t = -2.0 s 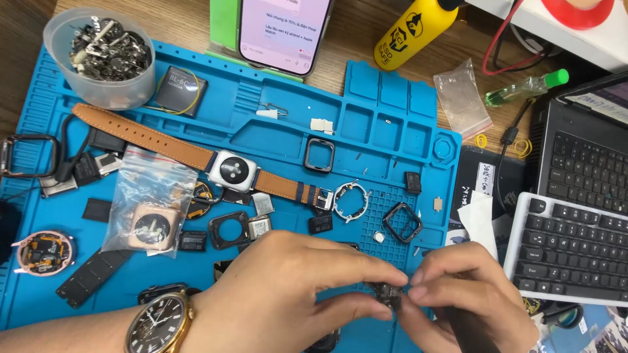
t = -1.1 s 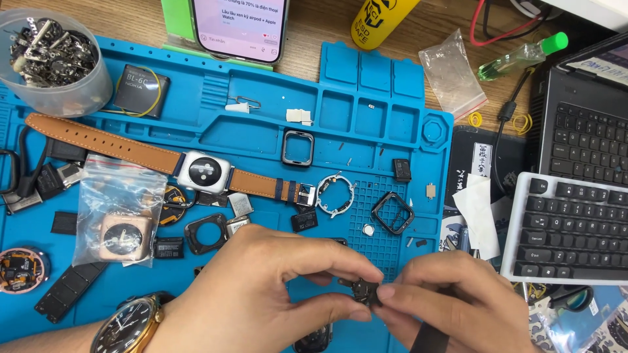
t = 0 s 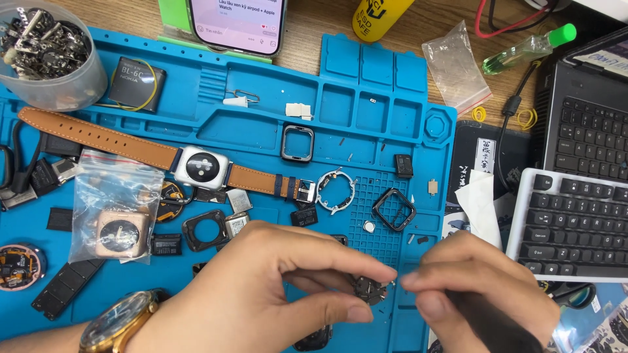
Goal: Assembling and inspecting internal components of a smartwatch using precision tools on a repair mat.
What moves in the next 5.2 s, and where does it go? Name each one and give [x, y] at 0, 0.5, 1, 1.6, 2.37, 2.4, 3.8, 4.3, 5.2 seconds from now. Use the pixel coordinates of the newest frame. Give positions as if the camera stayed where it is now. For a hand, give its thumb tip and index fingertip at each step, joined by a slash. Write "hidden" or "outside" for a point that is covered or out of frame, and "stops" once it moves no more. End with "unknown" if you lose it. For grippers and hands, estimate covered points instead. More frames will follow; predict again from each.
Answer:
small black and metal watch component assembly: [370, 289] [355, 260] [342, 235] [345, 288] [354, 299] [353, 299] [347, 313] [355, 316] [356, 318]
thick dark gray electric screwdriver: [486, 320] [501, 272] [488, 300] [470, 339] [436, 347] [435, 347] outside outside outside
left hand: [369, 311]/[398, 276] [355, 283]/[380, 246] [317, 299]/[334, 267] [348, 315]/[371, 275] [351, 323]/[378, 282] [351, 323]/[379, 282] [349, 345]/[376, 279] [350, 345]/[374, 291] [350, 326]/[372, 298]
right hand: [421, 293]/[399, 280] [456, 245]/[458, 244] [523, 248]/[514, 259] [423, 281]/[423, 263] [386, 305]/[384, 288] [385, 305]/[384, 289] [370, 313]/[372, 288] [385, 306]/[374, 287] [380, 308]/[376, 293]

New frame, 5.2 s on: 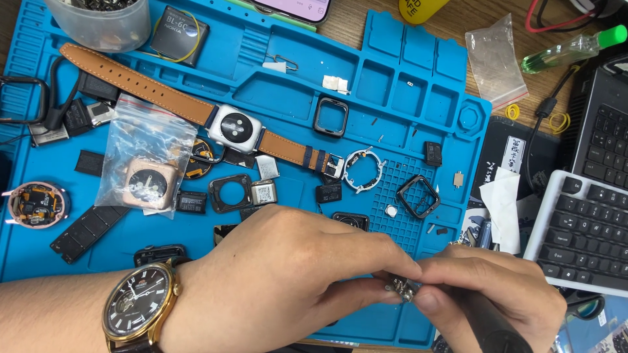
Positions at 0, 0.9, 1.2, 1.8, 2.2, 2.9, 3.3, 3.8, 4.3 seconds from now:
small black and metal watch component assembly: [402, 287] [401, 253] [395, 242] [384, 237] [386, 234] [397, 237] [401, 243] [398, 250] [395, 258]
thick dark gray electric screwdriver: [484, 319] [585, 269] [500, 232] [477, 210] stops
silver metal tweezers: hidden hidden hidden [491, 278] [544, 336] [556, 332] [519, 281] [459, 306] [447, 289]
left hand: [394, 295]/[422, 269] [394, 272]/[403, 240] [393, 259]/[400, 232] [381, 251]/[386, 234] [421, 267]/[430, 246] [392, 255]/[400, 222] [379, 237]/[403, 229] [393, 255]/[405, 237] [384, 251]/[396, 237]
right hand: [416, 286]/[410, 272] [501, 261]/[556, 207] [461, 250]/[487, 210] [492, 310]/[502, 314] [535, 333]/[549, 327] [548, 350]/[518, 292] [603, 321]/[552, 277] [484, 330]/[434, 277] [482, 324]/[432, 276]

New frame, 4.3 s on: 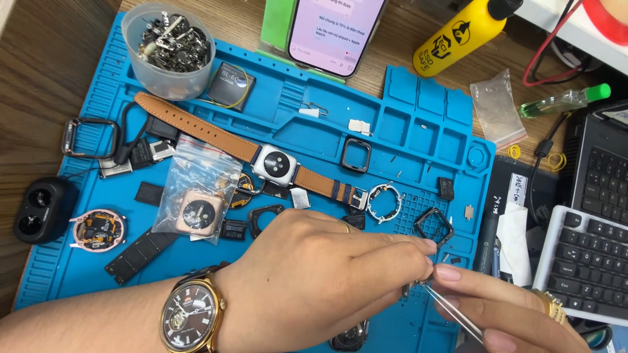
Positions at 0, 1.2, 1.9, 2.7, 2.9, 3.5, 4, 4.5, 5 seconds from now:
small black and metal watch component assembly: [415, 282] [414, 286] [409, 288] [409, 291] [405, 290] [402, 292] [403, 291] [404, 296] [404, 302]
silver metal tweezers: [456, 314] [448, 318] [447, 319] [457, 315] [449, 319] [441, 323] [524, 318] [524, 281] [508, 270]
left hand: [405, 277]/[416, 265] [397, 280]/[416, 271] [393, 289]/[405, 273] [390, 291]/[407, 278] [389, 297]/[416, 276] [394, 308]/[415, 290] [391, 307]/[410, 289] [392, 308]/[414, 289] [397, 314]/[417, 299]
right hand: [491, 348]/[442, 301] [485, 341]/[439, 296] [486, 345]/[441, 308] outside/[484, 332] outside/[477, 336] outside/[439, 318] [494, 318]/[478, 301] [494, 287]/[471, 284] [490, 282]/[466, 282]

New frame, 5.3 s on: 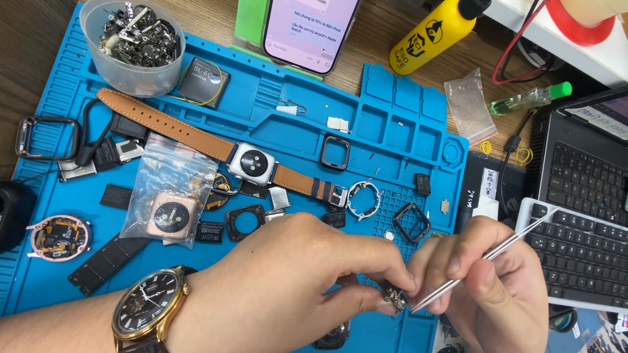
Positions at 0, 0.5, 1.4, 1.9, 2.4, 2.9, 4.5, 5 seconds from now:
small black and metal watch component assembly: [394, 297] [391, 252] [408, 153] [403, 156] stops
silver metal tweezers: [483, 260] [613, 313] outside outside outside outside [469, 286] [469, 286]
slim black precision screwdriver: hidden [482, 290] [482, 290] [482, 290] [482, 290] [482, 290] outside outside
left hand: [384, 307]/[412, 291] [389, 264]/[406, 241] [411, 157]/[415, 144] [414, 167]/[424, 145] outside/[327, 337] [295, 344]/[302, 320] [267, 343]/[271, 317] [274, 338]/[270, 312]
right hand: [478, 268]/[456, 274] outside outside outside outside outside outside outside

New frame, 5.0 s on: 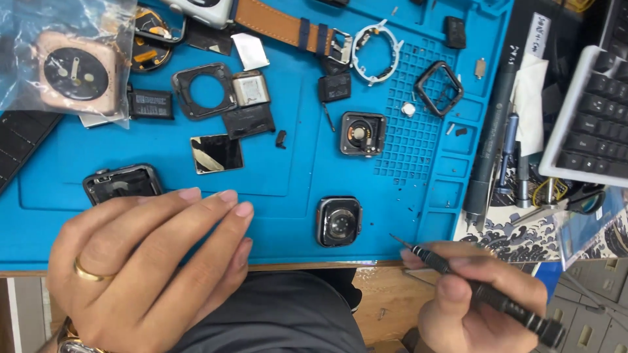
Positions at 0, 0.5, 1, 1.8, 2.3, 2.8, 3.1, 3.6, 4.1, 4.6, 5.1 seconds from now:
slim black precision screwdriver: [483, 291] [457, 269] [457, 261] [457, 265] [449, 289] [416, 258] [406, 252] [397, 232] [370, 233] [357, 228] [350, 233]
left hand: [257, 243]/[248, 214] [258, 239]/[251, 217] [253, 233]/[242, 202] [252, 231]/[243, 203] [253, 231]/[243, 202] [251, 238]/[240, 204] [250, 239]/[238, 207] [319, 304]/[328, 233] [308, 291]/[329, 238] [313, 287]/[334, 241] [323, 290]/[342, 240]
right hand: [444, 271]/[464, 260] [416, 250]/[440, 242] [426, 243]/[441, 239] [424, 247]/[441, 241] [415, 274]/[434, 262] [369, 242]/[405, 228] [363, 234]/[396, 223] [362, 239]/[391, 200] [345, 261]/[407, 239] [357, 250]/[431, 250] [342, 247]/[419, 260]

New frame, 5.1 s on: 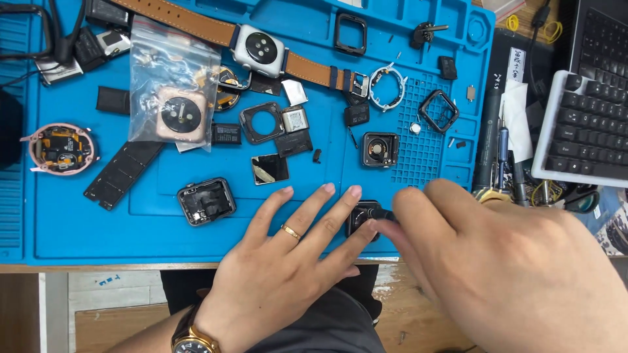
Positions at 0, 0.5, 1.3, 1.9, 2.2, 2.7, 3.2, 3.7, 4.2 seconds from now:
slim black precision screwdriver: [385, 215] [441, 213] [530, 211] [505, 172] stops
black smartwatch body with round back sensor: [363, 221] [364, 218] [363, 218] [361, 218] [374, 214] [347, 223] [356, 230] stops
left hand: [363, 267]/[379, 219] [364, 267]/[380, 221] [367, 263]/[382, 218] [378, 247]/[373, 188] [389, 248]/[381, 196] [338, 254]/[347, 210] [375, 261]/[360, 205] [363, 247]/[359, 200] [358, 248]/[355, 201]
right hand: [379, 225]/[442, 231] [372, 230]/[446, 253] [539, 215]/[535, 197] [551, 193]/[540, 183] [545, 196]/[539, 185] [563, 217]/[557, 200] [383, 247]/[386, 227] [364, 246]/[370, 207] [394, 244]/[388, 203]

